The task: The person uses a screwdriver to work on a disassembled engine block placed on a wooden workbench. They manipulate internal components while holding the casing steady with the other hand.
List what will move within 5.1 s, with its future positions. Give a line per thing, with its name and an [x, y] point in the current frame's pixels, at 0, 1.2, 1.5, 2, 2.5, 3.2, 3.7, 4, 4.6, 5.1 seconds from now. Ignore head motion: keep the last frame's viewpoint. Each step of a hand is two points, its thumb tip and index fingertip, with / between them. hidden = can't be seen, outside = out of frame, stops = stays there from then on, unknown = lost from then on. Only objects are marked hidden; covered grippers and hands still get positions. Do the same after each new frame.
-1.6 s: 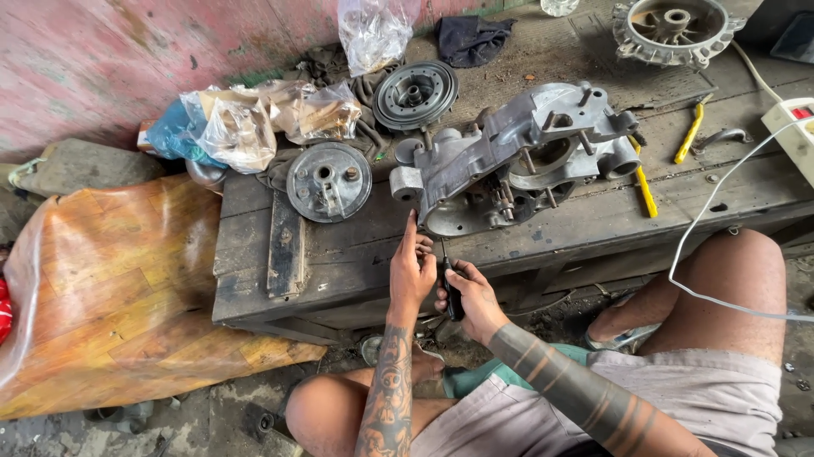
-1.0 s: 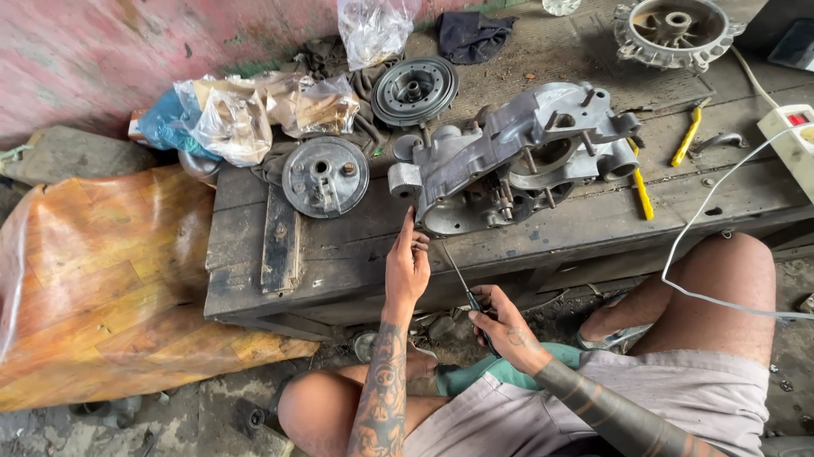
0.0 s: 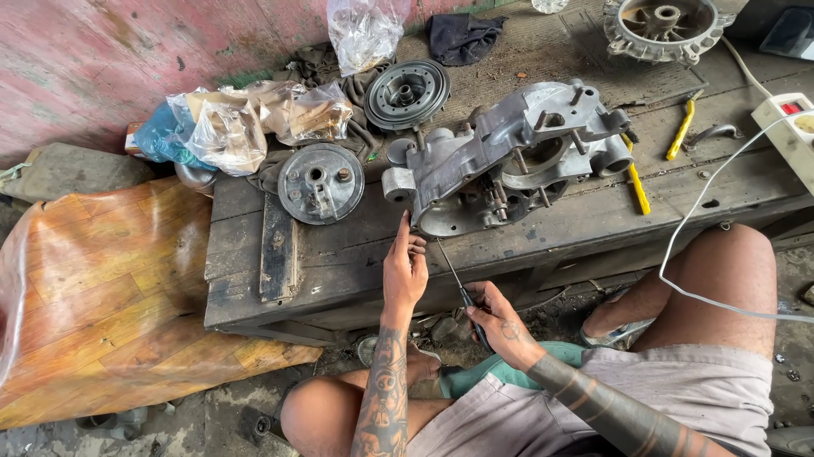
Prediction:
black-handled screwdriver: [464, 294] [468, 293] [457, 286] [457, 285] [515, 303] [617, 235] [619, 239] [609, 230] [610, 225] [593, 213]
right hand: [471, 309]/[465, 290] [475, 295]/[462, 293] [460, 280]/[454, 282] [462, 280]/[458, 285] [522, 307]/[513, 307] [616, 261]/[621, 234] [620, 265]/[624, 237] [602, 244]/[605, 218] [603, 243]/[605, 217] [585, 228]/[594, 199]

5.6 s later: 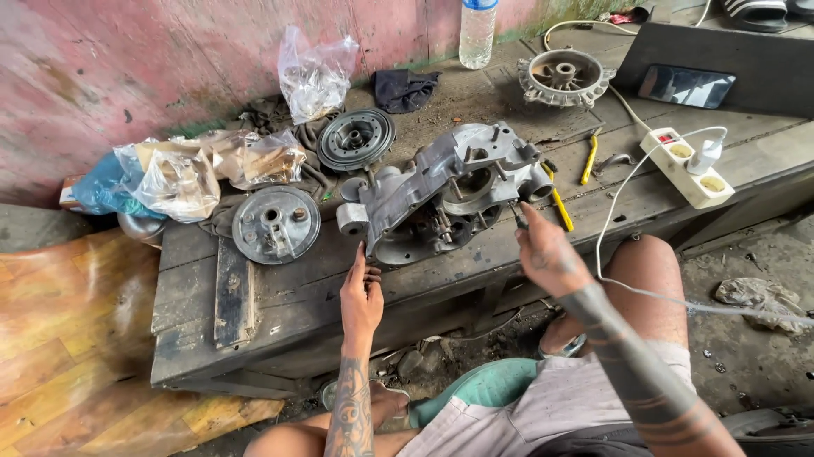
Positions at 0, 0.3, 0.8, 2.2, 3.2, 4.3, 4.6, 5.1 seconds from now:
black-handled screwdriver: [524, 222] [528, 233] [589, 237] [520, 283] [486, 243] [479, 254] [486, 261] [493, 268]
right hand: [518, 230]/[520, 201] [534, 261]/[528, 225] [595, 269]/[584, 222] [524, 299]/[523, 281] [469, 245]/[478, 239] [481, 258]/[473, 261] [490, 269]/[481, 272] [493, 280]/[488, 280]

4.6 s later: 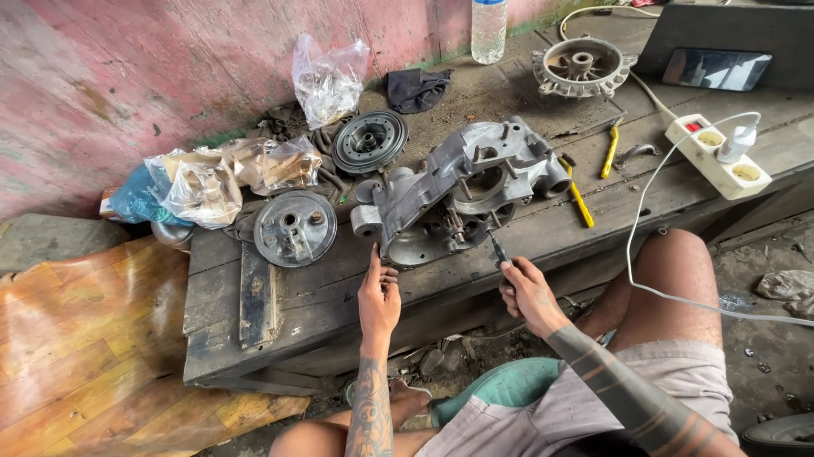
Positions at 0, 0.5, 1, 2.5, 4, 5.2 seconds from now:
right hand: [505, 265]/[497, 268] [508, 276]/[504, 276] [510, 276]/[504, 273] [493, 285]/[485, 279] [517, 280]/[508, 285] [513, 272]/[504, 280]

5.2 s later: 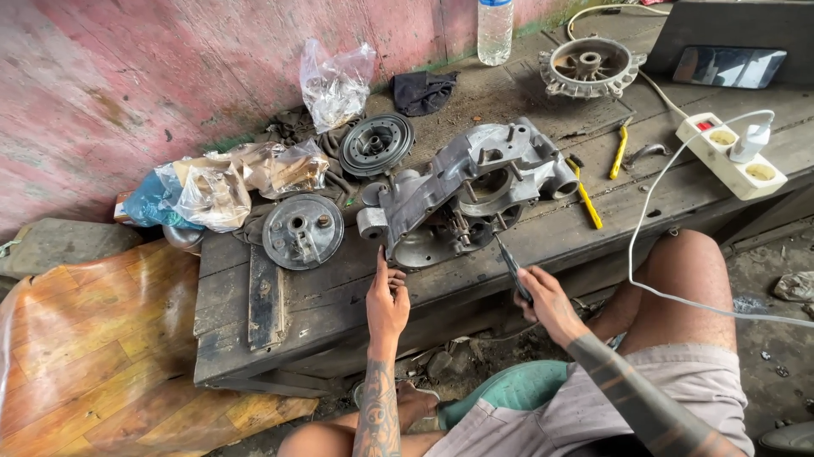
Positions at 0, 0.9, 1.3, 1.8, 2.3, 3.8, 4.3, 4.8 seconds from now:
left hand: [397, 290]/[380, 250] [397, 290]/[379, 249] [397, 290]/[379, 249] [398, 291]/[380, 250] [398, 289]/[379, 249] [400, 293]/[395, 265] stops
right hand: [522, 272]/[512, 280] [509, 262]/[504, 273] [511, 258]/[505, 267] [508, 266]/[499, 274] [510, 271]/[499, 279] [507, 279]/[504, 291] [513, 272]/[506, 279] [514, 268]/[510, 278]

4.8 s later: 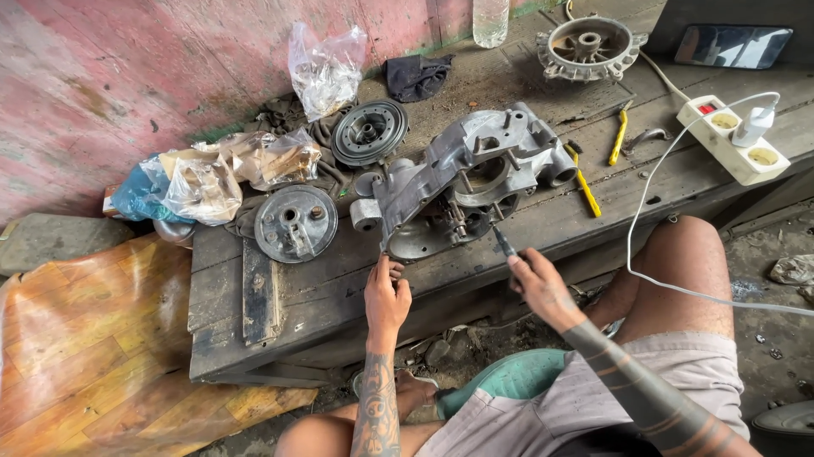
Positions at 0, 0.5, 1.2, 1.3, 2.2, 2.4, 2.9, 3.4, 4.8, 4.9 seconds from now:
right hand: [512, 259]/[508, 269] [503, 274]/[504, 252] [503, 269]/[496, 264] [505, 272]/[500, 267] [502, 274]/[502, 264] [508, 268]/[507, 264] [507, 257]/[504, 271] [502, 261]/[500, 261] [511, 270]/[519, 262] [515, 264]/[518, 260]

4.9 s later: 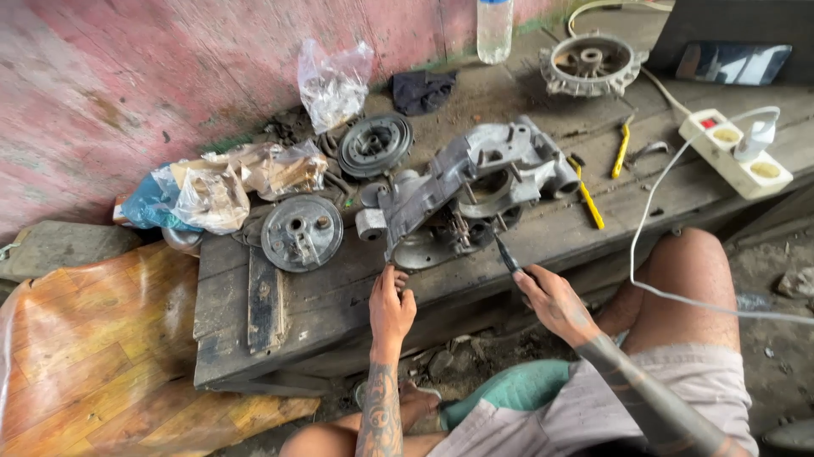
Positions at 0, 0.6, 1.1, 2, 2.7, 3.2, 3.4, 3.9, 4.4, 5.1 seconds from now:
black-handled screwdriver: [511, 265] [511, 275] [519, 275] [514, 292] [508, 291] [507, 288] [528, 282] [527, 283] [521, 283] [515, 282]
right hand: [518, 275]/[521, 271] [519, 294]/[516, 307] [528, 292]/[522, 302] [518, 312]/[519, 326] [505, 312]/[508, 321] [499, 307]/[493, 310] [524, 303]/[527, 301] [517, 302]/[520, 297] [510, 311]/[510, 302] [510, 299]/[505, 303]

